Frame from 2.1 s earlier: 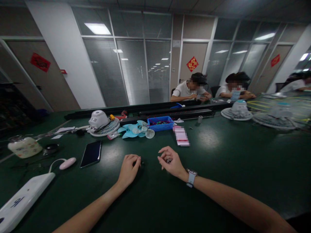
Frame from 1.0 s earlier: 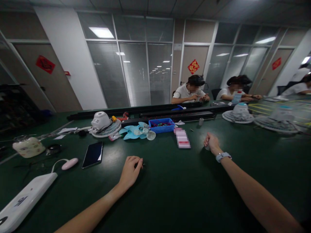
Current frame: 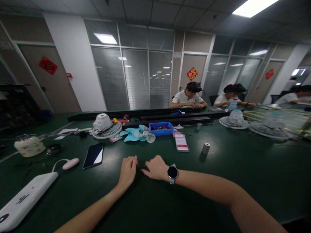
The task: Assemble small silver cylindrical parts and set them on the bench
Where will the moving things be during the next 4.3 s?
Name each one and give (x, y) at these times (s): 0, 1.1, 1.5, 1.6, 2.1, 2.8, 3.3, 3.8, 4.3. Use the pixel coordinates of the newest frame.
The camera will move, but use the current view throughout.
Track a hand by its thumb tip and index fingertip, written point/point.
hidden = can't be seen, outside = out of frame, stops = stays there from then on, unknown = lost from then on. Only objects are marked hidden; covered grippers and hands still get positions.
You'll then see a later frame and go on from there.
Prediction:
silver metal cylinder: (206, 148) (206, 148) (206, 148) (206, 148) (206, 148) (206, 148) (205, 148) (184, 151) (152, 169)
left hand: (137, 157)/(138, 166) (139, 158)/(139, 168) (140, 158)/(140, 168) (140, 158)/(140, 168) (140, 158)/(140, 168) (140, 159)/(140, 168) (140, 159)/(140, 168) (141, 160)/(141, 169) (149, 168)/(149, 160)
right hand: (140, 172)/(149, 168) (203, 139)/(206, 144) (206, 141)/(209, 146) stops

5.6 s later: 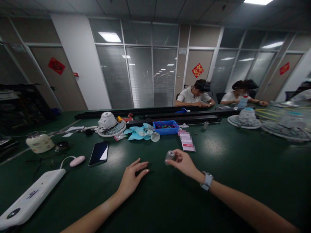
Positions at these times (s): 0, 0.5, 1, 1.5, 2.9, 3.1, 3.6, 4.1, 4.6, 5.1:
silver metal cylinder: (170, 157) (215, 145) (214, 147) (214, 147) (214, 147) (214, 147) (216, 145) (159, 172) stops
small dark metal insert: (148, 170) (147, 171) (146, 172) hidden hidden hidden hidden (159, 168) (157, 169) (155, 165)
left hand: (147, 169)/(149, 163) (141, 163)/(144, 164) (140, 162)/(141, 162) (141, 162)/(142, 162) (137, 164)/(139, 165) (138, 164)/(139, 165) (138, 164)/(139, 165) (148, 176)/(148, 165) (155, 171)/(159, 165) (152, 167)/(154, 164)
right hand: (168, 161)/(170, 155) (212, 144)/(218, 143) (153, 177)/(150, 164) (171, 148)/(170, 146) (217, 140)/(217, 140) (217, 140)/(217, 140) (210, 144)/(213, 143) (157, 179)/(155, 170) (154, 182)/(154, 174) (155, 182)/(153, 172)

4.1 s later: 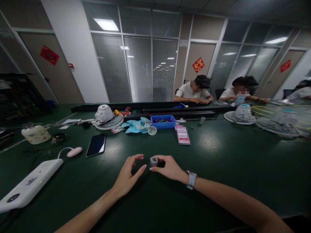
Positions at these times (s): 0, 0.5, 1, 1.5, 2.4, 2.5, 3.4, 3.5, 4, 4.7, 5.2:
silver metal cylinder: (154, 162) (153, 163) (153, 163) (156, 160) (162, 155) (163, 155) (210, 139) stops
small dark metal insert: (154, 159) (153, 160) (151, 156) (147, 165) (145, 165) (145, 165) (145, 165) (145, 165) hidden hidden hidden
left hand: (144, 166)/(144, 156) (150, 162)/(155, 157) (148, 158)/(150, 156) (145, 166)/(146, 164) (135, 159)/(140, 161) (135, 159)/(140, 162) (133, 160)/(136, 165) stops
right hand: (152, 169)/(151, 161) (150, 171)/(150, 165) (150, 171)/(148, 163) (155, 161)/(152, 156) (163, 150)/(158, 152) (164, 148)/(158, 151) (207, 137)/(213, 135) (204, 136)/(212, 130) (145, 176)/(138, 169) (209, 130)/(208, 128) (214, 135)/(213, 133)

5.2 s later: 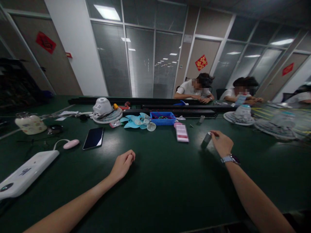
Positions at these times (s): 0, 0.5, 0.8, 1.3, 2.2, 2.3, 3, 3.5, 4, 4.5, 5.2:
silver metal cylinder: (207, 138) (207, 138) (207, 138) (208, 138) (167, 147) (156, 153) (149, 163) (149, 163) (148, 163) (153, 157) (160, 155)
small dark metal insert: hidden hidden hidden hidden hidden hidden (149, 160) (147, 150) (143, 162) (142, 163) (139, 164)
left hand: (132, 155)/(134, 161) (133, 155)/(134, 161) (133, 155)/(134, 162) (133, 156)/(135, 162) (132, 157)/(131, 167) (133, 158)/(131, 168) (146, 161)/(151, 153) (144, 153)/(148, 151) (140, 163)/(142, 160) (138, 159)/(141, 155) (130, 156)/(130, 164)
right hand: (212, 133)/(211, 132) (212, 132)/(211, 130) (212, 132)/(211, 131) (205, 137)/(210, 134) (166, 149)/(166, 143) (155, 157)/(155, 149) (147, 171)/(146, 161) (147, 171)/(146, 159) (147, 171)/(146, 158) (152, 161)/(150, 153) (161, 153)/(155, 153)

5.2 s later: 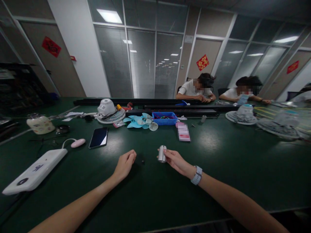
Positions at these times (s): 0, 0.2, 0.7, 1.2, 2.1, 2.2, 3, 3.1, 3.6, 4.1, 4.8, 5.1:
silver metal cylinder: (162, 153) (170, 147) (212, 137) (209, 140) (209, 140) (209, 140) (209, 140) (209, 140) (209, 140) (210, 138) (204, 133) (157, 156)
small dark metal insert: (143, 162) (143, 162) (143, 162) (143, 162) (195, 127) (205, 127) hidden hidden hidden hidden hidden (158, 152)
left hand: (134, 154)/(134, 162) (134, 154)/(134, 162) (135, 155)/(135, 162) (133, 154)/(134, 161) (135, 155)/(135, 161) (135, 154)/(135, 161) (135, 155)/(136, 162) (135, 155)/(136, 162) (136, 155)/(136, 162) (136, 156)/(137, 163) (137, 156)/(141, 159) (147, 159)/(149, 149)
right hand: (163, 151)/(158, 152) (170, 146)/(168, 142) (209, 137)/(212, 136) (162, 155)/(158, 147) (197, 131)/(196, 128) (207, 129)/(207, 127) (212, 133)/(212, 132) (212, 133)/(212, 132) (212, 134)/(212, 133) (208, 136)/(213, 133) (198, 133)/(202, 132) (156, 159)/(156, 153)

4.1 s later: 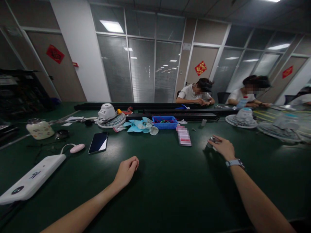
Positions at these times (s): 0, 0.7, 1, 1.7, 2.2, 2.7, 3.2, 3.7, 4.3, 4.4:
silver metal cylinder: (211, 142) (205, 137) (158, 162) (154, 167) (155, 165) (166, 164) (164, 162) (165, 160) (199, 137) (206, 138)
small dark metal insert: hidden hidden (159, 157) (152, 154) (148, 168) stops
left hand: (137, 161)/(137, 169) (137, 161)/(141, 164) (148, 164)/(150, 154) (150, 157)/(151, 155) (147, 167)/(146, 165) (136, 158)/(141, 163) (136, 161)/(137, 170) (135, 162)/(135, 171) (135, 163)/(133, 172) (135, 162)/(133, 171)
right hand: (210, 140)/(214, 137) (199, 137)/(203, 136) (157, 164)/(157, 158) (152, 174)/(152, 163) (154, 171)/(153, 160) (166, 155)/(161, 157) (165, 162)/(164, 155) (167, 156)/(163, 156) (194, 139)/(197, 135) (201, 137)/(205, 134)

